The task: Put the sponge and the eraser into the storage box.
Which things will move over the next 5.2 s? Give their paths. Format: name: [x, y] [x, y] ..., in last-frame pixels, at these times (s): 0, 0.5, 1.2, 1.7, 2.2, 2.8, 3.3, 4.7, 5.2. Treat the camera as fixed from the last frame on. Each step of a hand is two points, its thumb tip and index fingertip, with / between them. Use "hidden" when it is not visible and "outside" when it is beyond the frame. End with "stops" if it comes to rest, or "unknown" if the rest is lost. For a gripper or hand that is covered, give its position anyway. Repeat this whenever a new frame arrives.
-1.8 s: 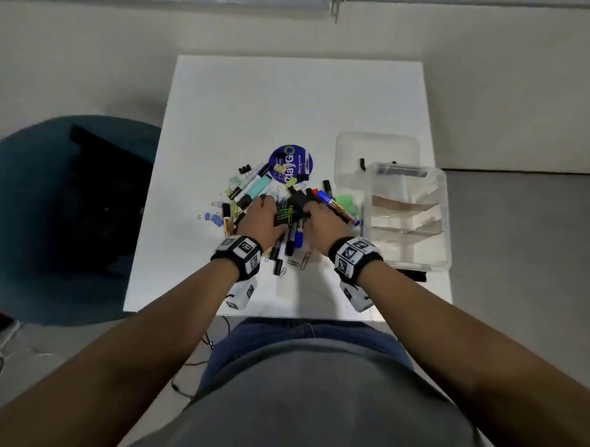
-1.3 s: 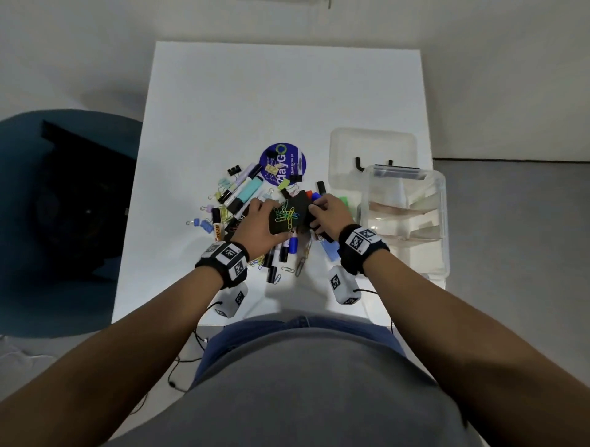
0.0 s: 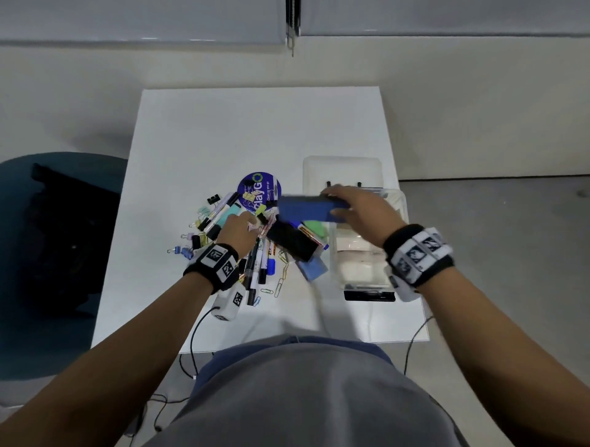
blue sponge eraser: [312, 208] [360, 243] [347, 246] [352, 244] [358, 242] [358, 242] [358, 242] hidden hidden
yellow sponge with black backing: hidden [229, 247] [229, 247] [231, 242] [234, 238] [243, 232] [274, 237] [330, 208] [365, 208]
red and black board eraser: [295, 240] [295, 240] [295, 240] [295, 240] [263, 225] [263, 197] [300, 201] [347, 235] [368, 236]
left hand: [255, 229]/[255, 224] [337, 230]/[328, 233] [339, 230]/[329, 232] [241, 231]/[237, 220] [240, 246]/[224, 230] [251, 211]/[248, 201] [264, 221]/[265, 209] [310, 221]/[312, 199] [340, 209]/[341, 198]
right hand: [334, 213]/[326, 200] [387, 242]/[375, 234] [357, 249]/[356, 248] [303, 212]/[306, 211] [279, 249]/[288, 222] [259, 216]/[266, 209] [291, 213]/[303, 210] [349, 235]/[343, 221] [378, 210]/[378, 203]

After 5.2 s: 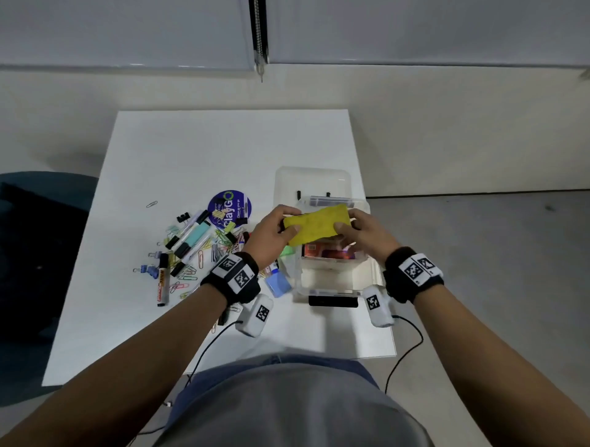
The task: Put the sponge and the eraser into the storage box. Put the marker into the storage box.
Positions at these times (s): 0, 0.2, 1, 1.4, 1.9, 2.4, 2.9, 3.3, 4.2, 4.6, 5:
yellow sponge with black backing: [316, 225] [349, 232] [338, 250] stops
small green eraser: [287, 250] [287, 250] [287, 250] [293, 250] [302, 249] [312, 249] stops
small blue eraser: [277, 283] [277, 283] [277, 283] [265, 286] [237, 242] [292, 230] [334, 241] [332, 252] stops
red-capped marker: hidden hidden [257, 239] [257, 239] [257, 239] [257, 239] [257, 239] [257, 239] [257, 239] [253, 239] [249, 221]
bunch of teal highlighter and white markers: [193, 237] [193, 237] [193, 237] [193, 237] [193, 237] [193, 237] [193, 237] [193, 237] [203, 239] [206, 236] [199, 229]
left hand: [298, 226]/[300, 215] [299, 225]/[289, 223] [279, 269]/[285, 260] [266, 291]/[266, 279] [243, 249]/[239, 231] [295, 233]/[289, 222] [313, 232]/[315, 222] [307, 238]/[305, 220] [205, 255]/[186, 237] [209, 250]/[193, 237] [194, 236]/[185, 228]
right hand: [335, 226]/[337, 219] [366, 228]/[373, 232] [321, 224]/[320, 230] [265, 242]/[275, 237] [272, 230]/[280, 215] [319, 251]/[324, 243] [335, 242]/[339, 231] [344, 257]/[345, 253] [233, 254]/[262, 235] [240, 251]/[250, 252] [241, 235]/[241, 228]

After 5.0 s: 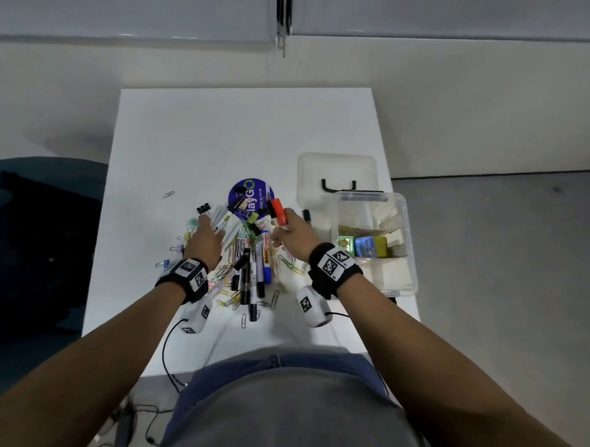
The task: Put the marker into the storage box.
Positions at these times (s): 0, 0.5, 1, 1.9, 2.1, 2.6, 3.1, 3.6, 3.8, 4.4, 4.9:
red-capped marker: [279, 215] [363, 269] [363, 271] [363, 271] [363, 271] [363, 271] [363, 271] hidden hidden hidden hidden
bunch of teal highlighter and white markers: [223, 222] [321, 232] [379, 273] [367, 279] [367, 279] [367, 279] [367, 279] hidden hidden hidden hidden
pair of blue and black markers: [307, 218] [307, 218] [307, 218] [299, 222] [297, 222] [297, 217] [320, 233] [351, 279] [366, 285] stops
bunch of thin black markers: [244, 275] hidden hidden [246, 272] [247, 267] [246, 260] [236, 237] [343, 239] [372, 268] [366, 273] [366, 273]
left hand: [221, 231]/[209, 222] [309, 249]/[306, 231] [355, 272]/[363, 259] [249, 270]/[227, 254] [251, 273]/[230, 260] [244, 266]/[237, 258] [239, 248]/[239, 243] [338, 251]/[343, 242] [359, 275]/[362, 266] [343, 250]/[350, 250] [271, 292]/[252, 277]
right hand: [274, 232]/[274, 224] [385, 270]/[367, 265] [421, 258]/[405, 255] [296, 242]/[306, 222] [295, 244]/[307, 227] [297, 238]/[305, 230] [343, 247]/[329, 242] [355, 281]/[349, 272] [412, 253]/[406, 243] [408, 253]/[407, 232] [280, 254]/[280, 246]

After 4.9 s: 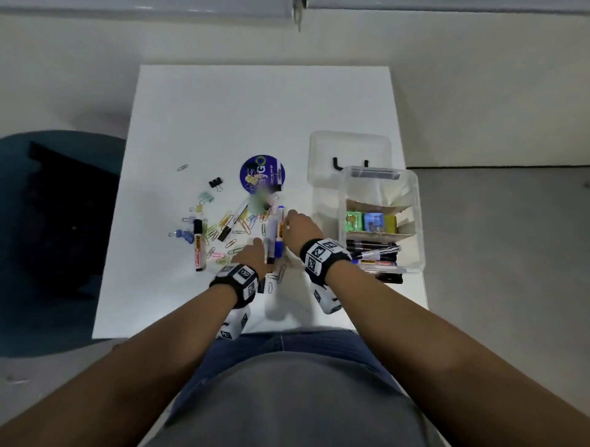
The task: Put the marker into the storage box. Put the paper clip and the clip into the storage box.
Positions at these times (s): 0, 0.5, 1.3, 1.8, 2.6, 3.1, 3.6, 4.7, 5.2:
blue-capped white marker: [279, 232] [293, 213] [283, 209] [291, 209] [362, 245] [385, 255] stops
black-capped marker with orange label: [198, 244] [198, 244] [198, 244] [192, 220] [315, 195] [375, 243] [390, 245] [373, 239] [373, 239]
white marker with black cap: [233, 220] [233, 220] [241, 207] [203, 217] [317, 188] [373, 242] [387, 247] [384, 252] [384, 252]
left hand: [278, 265]/[260, 250] [261, 262]/[252, 262] [237, 216]/[227, 212] [203, 236]/[193, 228] [322, 205]/[315, 204] [364, 250]/[369, 234] [386, 251]/[389, 234] [217, 195]/[213, 186] [221, 185]/[213, 180]
right hand: [288, 226]/[289, 220] [281, 236]/[291, 210] [283, 224]/[286, 213] [287, 218]/[291, 215] [363, 256]/[352, 236] [427, 223]/[423, 218] [419, 231]/[422, 213] [271, 203]/[271, 194] [269, 201]/[270, 194]

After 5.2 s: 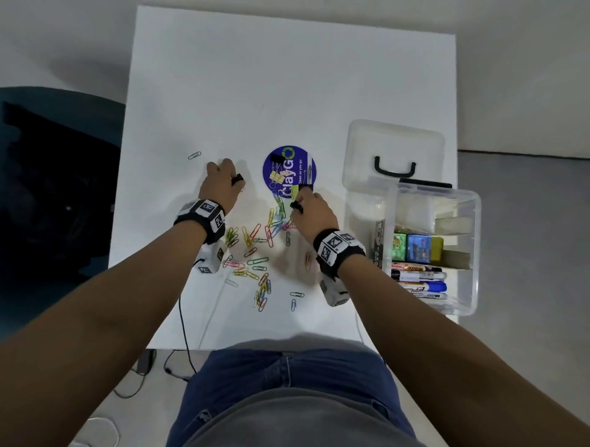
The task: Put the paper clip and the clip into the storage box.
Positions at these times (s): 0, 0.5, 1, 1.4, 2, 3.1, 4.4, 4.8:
black binder clip: [297, 206] hidden hidden hidden [433, 203] hidden hidden hidden
black binder clip: [277, 159] [277, 159] [277, 159] [277, 159] [277, 159] [273, 184] [300, 195] [415, 205]
yellow binder clip: [277, 177] [276, 176] [289, 185] [301, 192] hidden hidden hidden hidden
left hand: [241, 183]/[231, 176] [263, 163]/[274, 163] [285, 198]/[275, 183] [310, 201]/[305, 185] [417, 218]/[424, 180] [272, 186]/[269, 180] [299, 201]/[306, 183] [408, 212]/[420, 190]
right hand: [298, 210]/[299, 201] [326, 182]/[334, 188] [297, 196]/[311, 193] [334, 189]/[339, 188] [441, 207]/[426, 196] [294, 219]/[297, 216] [364, 204]/[365, 202] [432, 214]/[427, 203]

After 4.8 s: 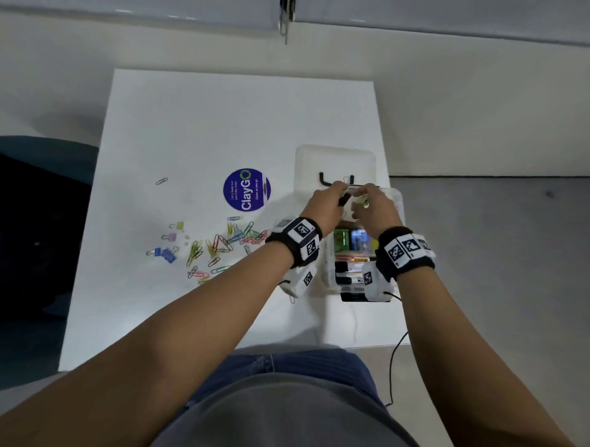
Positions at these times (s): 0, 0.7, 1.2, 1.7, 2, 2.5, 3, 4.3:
left hand: [339, 204]/[346, 186] [192, 238]/[189, 219] [174, 258]/[168, 251] [161, 253]/[164, 252] [167, 235]/[158, 242] [173, 239]/[160, 240] [182, 231]/[177, 222] [268, 200]/[263, 185]
right hand: [360, 206]/[355, 197] [241, 228]/[241, 219] [239, 230]/[242, 219] [241, 235]/[246, 216] [261, 230]/[248, 230] [242, 238]/[247, 232] [244, 235]/[243, 237] [308, 212]/[302, 194]

